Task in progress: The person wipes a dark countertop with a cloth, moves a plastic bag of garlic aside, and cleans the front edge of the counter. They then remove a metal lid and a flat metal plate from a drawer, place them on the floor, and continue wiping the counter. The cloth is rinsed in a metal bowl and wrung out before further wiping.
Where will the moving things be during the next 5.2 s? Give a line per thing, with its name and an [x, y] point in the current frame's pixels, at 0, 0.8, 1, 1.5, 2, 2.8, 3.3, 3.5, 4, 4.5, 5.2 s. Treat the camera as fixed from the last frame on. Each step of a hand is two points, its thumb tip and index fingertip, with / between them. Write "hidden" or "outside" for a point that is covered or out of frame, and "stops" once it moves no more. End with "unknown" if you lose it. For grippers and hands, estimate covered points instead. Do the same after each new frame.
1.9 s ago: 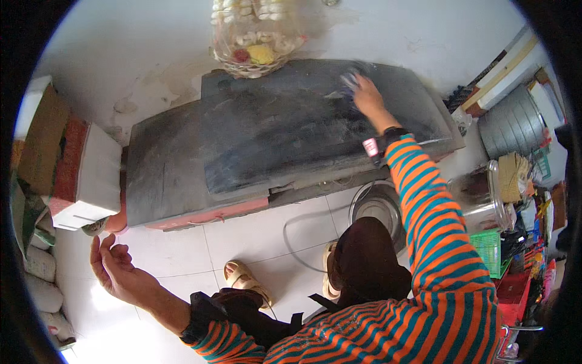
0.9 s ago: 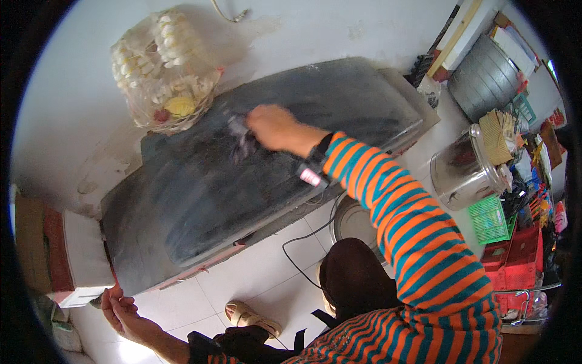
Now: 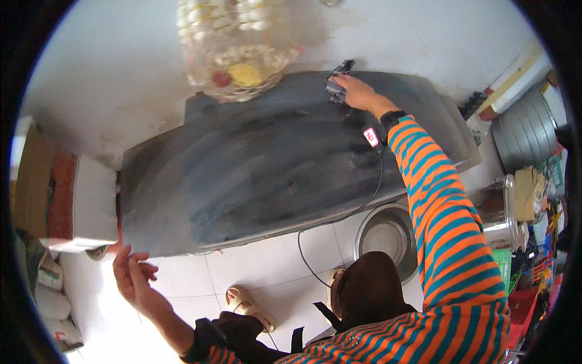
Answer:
grey striped cloth: [337, 83] [187, 142] [184, 248] [190, 252] [416, 155] [475, 189] [483, 153] [419, 119] [458, 112] [473, 150] [402, 76]
left hand: [129, 259]/[127, 245] [104, 297]/[101, 284] [101, 287]/[99, 274] [113, 274]/[110, 261] [186, 238]/[184, 221] [283, 192]/[294, 167] [283, 196]/[293, 169] [284, 198]/[294, 169] [286, 201]/[295, 172] [287, 203]/[295, 172] [287, 207]/[295, 174]
right hand: [345, 91]/[331, 79] [211, 138]/[197, 133] [209, 227]/[186, 229] [201, 257]/[189, 249] [426, 174]/[424, 155] [464, 183]/[471, 172] [476, 155]/[476, 145] [416, 131]/[407, 120] [459, 121]/[457, 105] [466, 136]/[465, 128] [406, 89]/[398, 78]

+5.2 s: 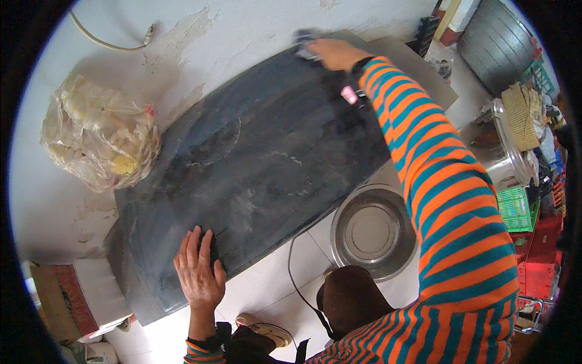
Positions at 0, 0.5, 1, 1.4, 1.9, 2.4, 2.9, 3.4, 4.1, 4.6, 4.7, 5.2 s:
grey striped cloth: [306, 45] [311, 67] [255, 71] [165, 174] [139, 267] [139, 267] [139, 267] [139, 267] [142, 228] [188, 129] [178, 142] [124, 266]
plastic-wrapped garlic basket: [100, 134] [100, 134] [100, 134] [100, 134] [100, 134] [108, 128] [230, 51] [302, 29] [298, 36] stops
left hand: [216, 265]/[208, 233] [217, 263]/[209, 233] [223, 254]/[213, 228] [195, 272]/[177, 258] [178, 318]/[159, 306] [181, 321]/[161, 309] [191, 316]/[172, 302] [192, 316]/[175, 303] [179, 320]/[161, 308] [173, 327]/[153, 316] [172, 327]/[152, 315] [166, 327]/[148, 316]
right hand: [322, 56]/[308, 48] [354, 70]/[328, 60] [263, 83]/[251, 73] [191, 183]/[175, 171] [123, 110]/[146, 61] [132, 125]/[143, 109] [271, 55]/[277, 45] [343, 53]/[369, 40] [161, 187]/[163, 175] [195, 124]/[202, 99] [184, 135]/[187, 111] [120, 235]/[116, 236]

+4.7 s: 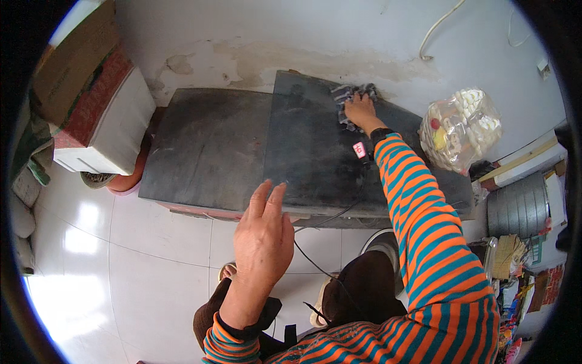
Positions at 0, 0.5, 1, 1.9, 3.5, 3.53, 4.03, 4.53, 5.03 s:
grey striped cloth: [352, 103] [220, 123] [256, 139] [260, 174] [256, 149] [256, 144] [144, 140] [249, 109] [171, 95]
left hand: [282, 216]/[282, 186] [272, 212]/[271, 184] [265, 213]/[258, 184] [266, 209]/[274, 184] [240, 158]/[243, 145] [245, 165]/[250, 152] [149, 150]/[149, 144] [261, 131]/[273, 118] [170, 115]/[169, 110]
right hand: [345, 101]/[355, 91] [238, 99]/[226, 96] [269, 123]/[255, 110] [352, 175]/[350, 154] [354, 178]/[352, 157] [354, 178]/[352, 157] [354, 181]/[352, 158] stops

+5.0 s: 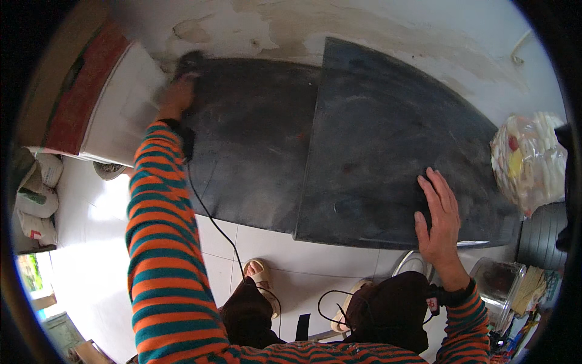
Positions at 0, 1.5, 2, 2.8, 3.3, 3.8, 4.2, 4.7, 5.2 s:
grey striped cloth: [188, 66] [341, 244] [224, 222] [345, 300] [217, 250] [331, 239] [279, 230] [207, 212] [327, 235]
left hand: [189, 89]/[189, 84] [335, 249]/[343, 232] [243, 206]/[243, 187] [333, 293]/[334, 277] [305, 341]/[308, 334] [305, 348]/[303, 335] [283, 343]/[269, 325] [250, 337]/[229, 314] [271, 344]/[257, 323]
right hand: [421, 212]/[425, 181] [416, 219]/[428, 195] [354, 297]/[345, 285] [346, 279]/[333, 268] [246, 238]/[228, 227] [329, 238]/[329, 227] [297, 229]/[290, 219] [211, 214]/[205, 204] [334, 239]/[328, 226]

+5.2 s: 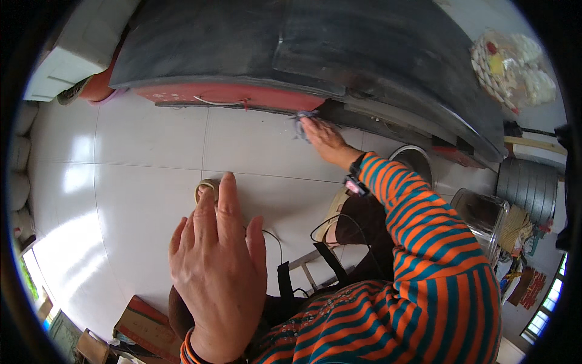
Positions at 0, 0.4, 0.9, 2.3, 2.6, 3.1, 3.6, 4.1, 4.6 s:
grey striped cloth: [305, 125] [366, 135] [426, 136] [356, 107] [306, 169] [321, 170] stops
flat grey metal plate with power cord: [391, 114] [391, 114] [391, 114] [391, 114] [391, 114] [391, 114] [388, 110] [395, 115] [400, 130]
left hand: [249, 225]/[226, 176] [258, 195]/[246, 159] [261, 164]/[268, 134] [282, 210]/[286, 186] [285, 212]/[289, 186] [287, 213]/[292, 188] [281, 215]/[284, 188] [310, 180]/[305, 152] [348, 119]/[342, 119]
right hand: [312, 133]/[305, 119] [376, 140]/[371, 132] [442, 139]/[442, 135] [346, 129]/[337, 114] [316, 156]/[298, 150] [405, 105]/[390, 106] [405, 98]/[392, 97] [407, 115]/[398, 113] [409, 141]/[402, 135]

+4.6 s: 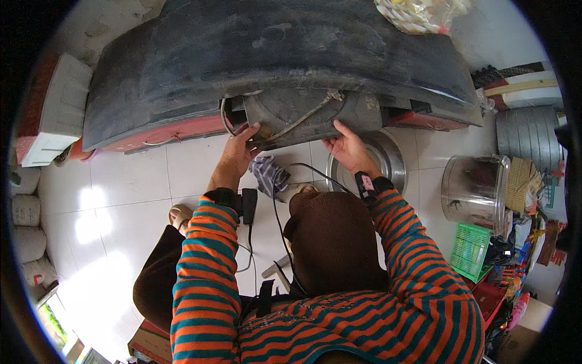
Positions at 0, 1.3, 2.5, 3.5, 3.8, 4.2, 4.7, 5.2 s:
flat grey metal plate with power cord: [311, 114] [321, 169] hidden [74, 319] [125, 324] [166, 317] [175, 312] [182, 308]
left hand: [255, 122]/[259, 123] [301, 197]/[307, 192] [181, 290]/[183, 261] [122, 359]/[115, 350] [157, 352]/[152, 344] [189, 334]/[188, 329] [202, 335]/[202, 329] [212, 326]/[214, 320]
right hand: [337, 121]/[332, 118] [377, 144]/[368, 148] [366, 226]/[354, 202] unknown

